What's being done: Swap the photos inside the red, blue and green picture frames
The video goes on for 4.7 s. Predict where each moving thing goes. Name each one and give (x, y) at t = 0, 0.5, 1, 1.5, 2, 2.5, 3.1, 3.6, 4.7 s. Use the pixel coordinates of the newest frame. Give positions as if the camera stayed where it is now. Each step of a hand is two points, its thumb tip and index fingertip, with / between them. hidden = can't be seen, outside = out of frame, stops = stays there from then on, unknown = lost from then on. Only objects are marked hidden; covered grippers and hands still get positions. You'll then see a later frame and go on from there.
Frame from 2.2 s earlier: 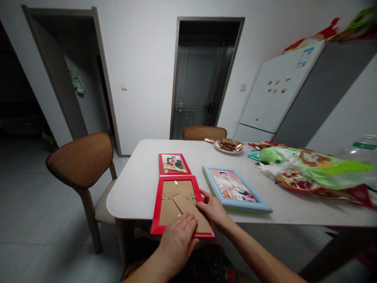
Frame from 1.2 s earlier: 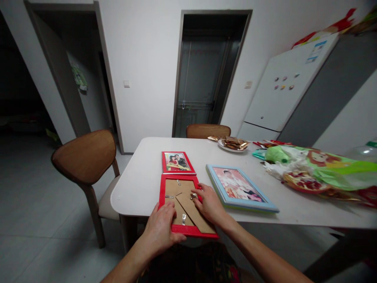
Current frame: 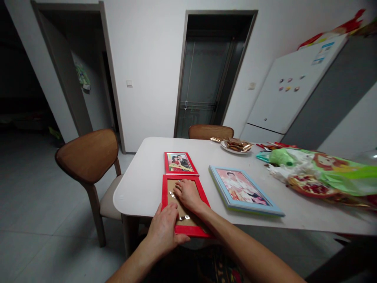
red picture frame: (185, 204) (187, 204) (187, 204) (190, 215) (187, 203) (191, 200) (191, 202) stops
brown backing board: (183, 203) (186, 204) (186, 201) (169, 191) (145, 197) (142, 197) stops
purple wedding photo: hidden hidden hidden hidden (186, 202) (190, 196) (160, 195) (162, 200) (190, 194)
left hand: (187, 242)/(181, 210) (188, 243)/(182, 213) (185, 242)/(178, 205) (154, 194)/(148, 182) (133, 200)/(130, 188) (198, 219)/(196, 196) (148, 201)/(142, 185) (146, 209)/(146, 198) (172, 198)/(166, 184)
right hand: (175, 188)/(176, 187) (183, 193)/(182, 186) (190, 206)/(187, 199) (185, 192)/(183, 183) (203, 197)/(201, 188) (204, 191)/(208, 176) (207, 192)/(204, 183) (205, 194)/(203, 187) (201, 190)/(195, 179)

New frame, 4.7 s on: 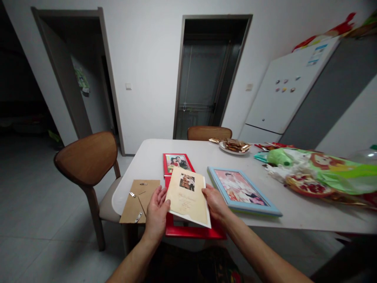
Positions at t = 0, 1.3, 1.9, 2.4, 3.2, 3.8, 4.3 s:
brown backing board: (141, 200) (144, 202) (159, 194) (189, 202) stops
purple wedding photo: (188, 196) (184, 203) (192, 198) hidden hidden hidden hidden
left hand: (170, 200)/(165, 187) (154, 231)/(153, 205) (152, 216)/(152, 199) (184, 225)/(184, 211) (188, 237)/(183, 212) (187, 236)/(182, 214) (186, 237)/(183, 217)
right hand: (199, 192)/(193, 181) (183, 194)/(181, 187) (173, 212)/(167, 195) (206, 219)/(197, 206) (200, 201)/(198, 202) (194, 227)/(186, 225) (176, 200)/(172, 200)

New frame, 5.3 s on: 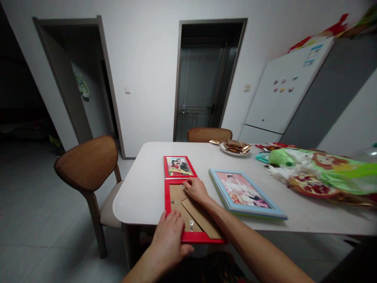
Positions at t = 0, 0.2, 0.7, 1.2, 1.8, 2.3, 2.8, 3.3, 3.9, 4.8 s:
red picture frame: (190, 209) (190, 209) (206, 189) (248, 185) (243, 188) stops
brown backing board: (190, 208) (191, 207) (201, 188) hidden hidden hidden hidden hidden hidden hidden
purple wedding photo: hidden hidden (210, 182) (247, 184) (243, 186) stops
red picture frame: (179, 167) (179, 167) (179, 167) (179, 167) (181, 166) (180, 168) (179, 197) (172, 186) (181, 200) (182, 202)
photo of couple in red dress and dark suit: (179, 167) (179, 167) (179, 167) (179, 167) (180, 165) (180, 168) (179, 196) hidden hidden hidden
left hand: (192, 249)/(187, 222) (194, 245)/(197, 223) (213, 198)/(201, 185) (239, 202)/(232, 188) (187, 186)/(183, 173) (184, 188)/(181, 178) (198, 230)/(200, 213) (176, 197)/(165, 180) (167, 224)/(161, 206) (174, 227)/(175, 214)
right hand: (186, 182)/(186, 186) (202, 187)/(199, 187) (211, 197)/(205, 190) (259, 182)/(252, 178) (202, 183)/(197, 175) (198, 189)/(197, 180) (203, 204)/(201, 191) (186, 191)/(183, 180) (188, 212)/(181, 203) (175, 204)/(171, 201)

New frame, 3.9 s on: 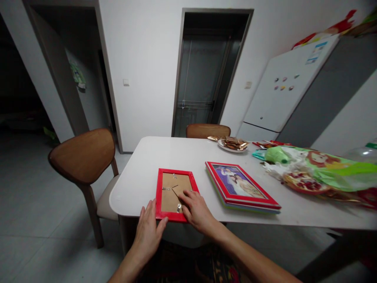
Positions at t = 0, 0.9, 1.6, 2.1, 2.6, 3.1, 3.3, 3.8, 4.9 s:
brown backing board: (178, 193) (177, 194) (176, 194) (178, 194) (179, 196) (177, 186) (168, 184) (138, 193) (134, 193)
photo of couple in red dress and dark suit: hidden hidden hidden hidden hidden hidden hidden (180, 192) (153, 190)
left hand: (163, 217)/(157, 200) (170, 221)/(171, 208) (171, 221)/(170, 213) (170, 222)/(169, 215) (170, 220)/(169, 214) (171, 211)/(169, 194) (161, 190)/(156, 179) (126, 193)/(125, 185) (136, 197)/(131, 186)
right hand: (184, 206)/(178, 198) (171, 198)/(168, 195) (172, 180)/(172, 180) (192, 192)/(186, 191) (189, 188)/(185, 186) (183, 192)/(181, 185) (176, 190)/(174, 182) (196, 191)/(196, 183) (201, 189)/(200, 180)

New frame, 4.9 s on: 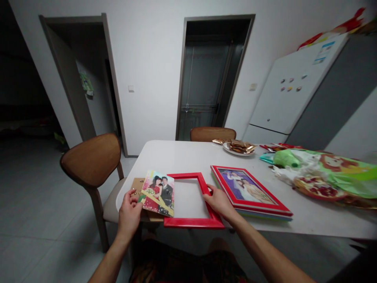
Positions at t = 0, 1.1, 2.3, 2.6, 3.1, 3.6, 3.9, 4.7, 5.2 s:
brown backing board: (139, 193) (139, 193) (139, 193) (139, 193) (145, 198) (149, 195) (186, 197) (192, 196) (192, 197)
photo of couple in red dress and dark suit: (158, 193) (160, 193) (191, 196) (190, 198) (191, 198) (192, 198) (192, 198) hidden hidden
left hand: (142, 201)/(137, 190) (168, 211)/(170, 191) (179, 219)/(179, 204) (180, 219)/(179, 205) (137, 220)/(135, 201) (144, 216)/(141, 202) (180, 219)/(179, 202) (186, 218)/(186, 210) (189, 226)/(186, 210)
right hand: (206, 194)/(205, 184) (172, 188)/(175, 174) (203, 189)/(197, 182) (197, 189)/(200, 186) (176, 198)/(175, 190) (161, 214)/(157, 194) (205, 213)/(197, 199) (205, 215)/(200, 204) (201, 195)/(200, 196)

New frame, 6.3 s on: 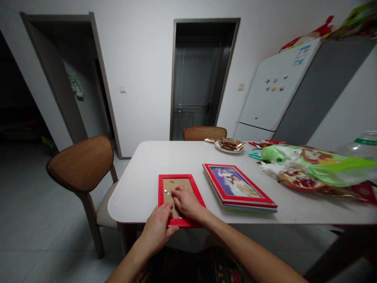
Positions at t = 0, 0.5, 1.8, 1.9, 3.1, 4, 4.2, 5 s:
red picture frame: (236, 184) (236, 184) (236, 184) (236, 184) (238, 195) (179, 176) (179, 176) hidden
red picture frame: (181, 200) (179, 201) (179, 201) (176, 182) (236, 180) (178, 162) stops
brown backing board: (178, 197) (178, 199) (179, 200) (175, 181) hidden hidden hidden hidden
photo of couple in red dress and dark suit: hidden hidden hidden hidden (236, 178) (178, 161) stops
light blue picture frame: (243, 207) (243, 207) (243, 207) (243, 207) (240, 203) (179, 179) (179, 179) hidden
green picture frame: (240, 209) (240, 209) (240, 209) (240, 209) (241, 207) (179, 181) stops
left hand: (176, 227)/(176, 208) (176, 230)/(175, 213) (177, 226)/(185, 215) (173, 206)/(174, 193) (229, 201)/(224, 190) (167, 174)/(165, 172) (164, 177)/(159, 172) (177, 154)/(181, 158)
right hand: (175, 198)/(171, 197) (169, 197)/(166, 197) (193, 177)/(190, 176) (195, 187)/(193, 184) (257, 187)/(251, 191) (195, 165)/(195, 164) (199, 169)/(200, 161) (195, 158)/(185, 162)

